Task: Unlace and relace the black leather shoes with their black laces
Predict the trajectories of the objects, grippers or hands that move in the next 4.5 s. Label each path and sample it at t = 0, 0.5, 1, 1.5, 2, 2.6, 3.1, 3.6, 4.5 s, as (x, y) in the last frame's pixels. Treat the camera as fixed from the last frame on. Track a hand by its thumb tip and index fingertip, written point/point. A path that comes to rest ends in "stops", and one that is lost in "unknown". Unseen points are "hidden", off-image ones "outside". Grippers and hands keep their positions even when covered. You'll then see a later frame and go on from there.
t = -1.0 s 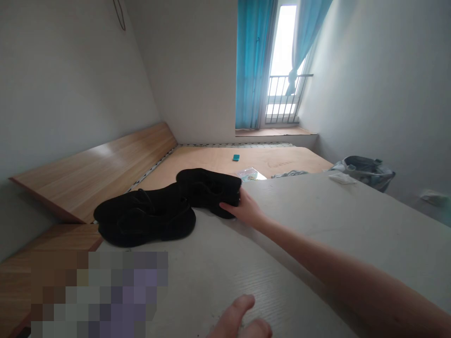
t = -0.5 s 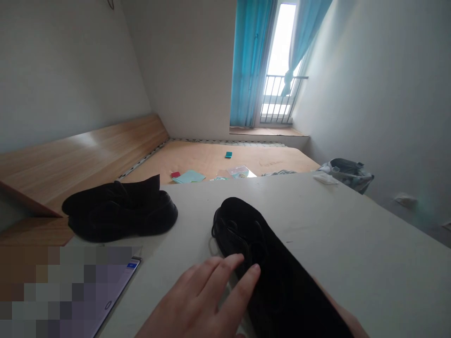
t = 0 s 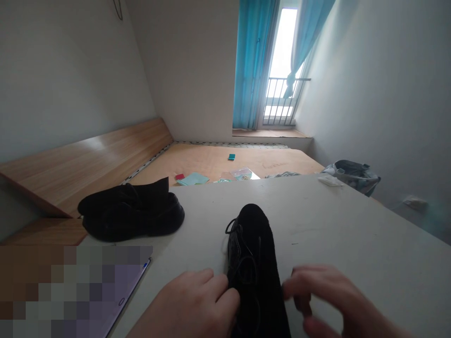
black leather shoe: (252, 277) (249, 293) (250, 288) (251, 290) (253, 293) (251, 293) (249, 287) (245, 288) (249, 291)
black shoelace: (241, 252) (221, 248) (225, 225) (251, 178) (282, 191) (293, 246) stops
black insole: (268, 272) (268, 272) (268, 272) (268, 272) (268, 272) (280, 284) (258, 235) (273, 262) hidden
left hand: (213, 305)/(224, 319) (195, 250)/(202, 247) (206, 251)/(218, 238) (222, 273)/(244, 235) (247, 324)/(238, 291) (242, 328)/(244, 267) (225, 290)/(248, 262) outside/(234, 250) (239, 287)/(232, 240)
right hand: (293, 285)/(279, 283) (248, 268)/(225, 234) (240, 221)/(230, 226) (263, 167)/(266, 161) (290, 188)/(286, 187) (259, 229)/(270, 232) (245, 207)/(250, 205) (253, 276)/(251, 241) unknown

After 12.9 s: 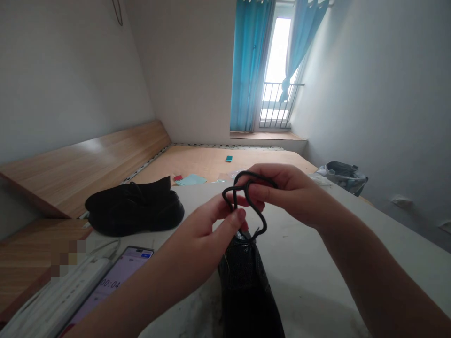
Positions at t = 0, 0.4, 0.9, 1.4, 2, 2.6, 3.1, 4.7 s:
black leather shoe: (247, 291) (247, 291) (247, 291) (247, 291) (247, 291) (253, 277) (252, 278) (245, 273)
black shoelace: (247, 199) (240, 186) (250, 190) (230, 223) (258, 224) (264, 233) (265, 231) (254, 230)
left hand: (246, 209)/(250, 215) (222, 197)/(222, 212) (221, 199)/(225, 215) (222, 198)/(226, 193) (245, 215)/(249, 235) (257, 243)/(252, 259) (247, 246)/(254, 253) (179, 175)/(185, 151)
right hand: (245, 193)/(238, 192) (278, 146)/(281, 160) (311, 142)/(314, 148) (243, 203)/(238, 209) (237, 206)/(248, 209) (273, 254)/(279, 255) (268, 253)/(276, 253) (307, 160)/(305, 165)

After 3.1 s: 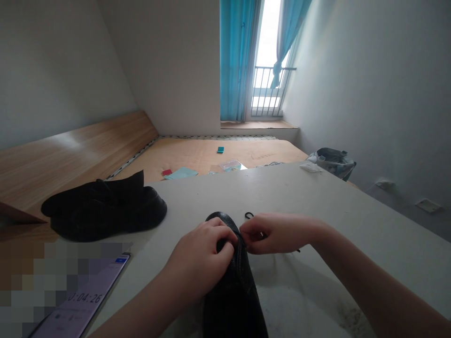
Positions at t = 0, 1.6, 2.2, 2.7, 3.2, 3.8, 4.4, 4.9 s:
black leather shoe: (233, 282) (220, 282) (220, 282) (220, 282) (220, 282) (223, 282) (224, 283) (228, 283)
black shoelace: (250, 225) (223, 233) (170, 199) (165, 206) (184, 244) (194, 242) (196, 243) (203, 243)
left hand: (230, 243)/(238, 250) (116, 166)/(122, 130) (124, 175)/(150, 142) (139, 178)/(155, 146) (185, 221)/(185, 228) (186, 246)/(185, 267) (191, 248)/(190, 266) (195, 247)/(199, 250)
right hand: (253, 250)/(261, 250) (294, 138)/(292, 145) (182, 237)/(193, 234) (187, 235)/(194, 235) (199, 238)/(196, 242) (212, 245)/(210, 246) (214, 251)/(207, 248) (212, 248)/(211, 251)

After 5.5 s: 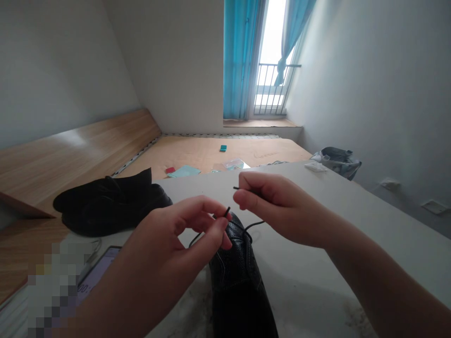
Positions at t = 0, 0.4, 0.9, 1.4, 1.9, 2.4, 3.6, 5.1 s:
black shoelace: (236, 230) (216, 225) (219, 224) (220, 227) (222, 226) (223, 226) (270, 236) (268, 289)
left hand: (228, 219)/(226, 229) (212, 196)/(212, 195) (215, 202)/(220, 194) (218, 206)/(229, 208) (220, 208)/(218, 228) (222, 206)/(228, 222) (243, 261)/(236, 221) unknown
right hand: (228, 197)/(253, 209) (222, 198)/(221, 213) (214, 202)/(224, 229) (215, 210)/(203, 234) (219, 203)/(220, 237) (218, 208)/(215, 238) (281, 224)/(310, 246) (236, 257)/(262, 279)

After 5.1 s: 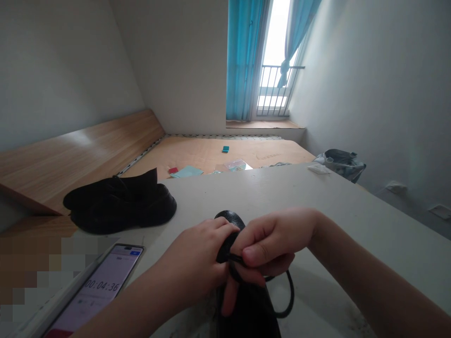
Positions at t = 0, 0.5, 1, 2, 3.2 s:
black leather shoe: hidden (244, 284) (244, 299) (245, 288) (243, 282)
black shoelace: (271, 286) (263, 216) hidden (272, 181) (239, 236)
right hand: (240, 255)/(265, 278) (292, 171)/(315, 231) unknown

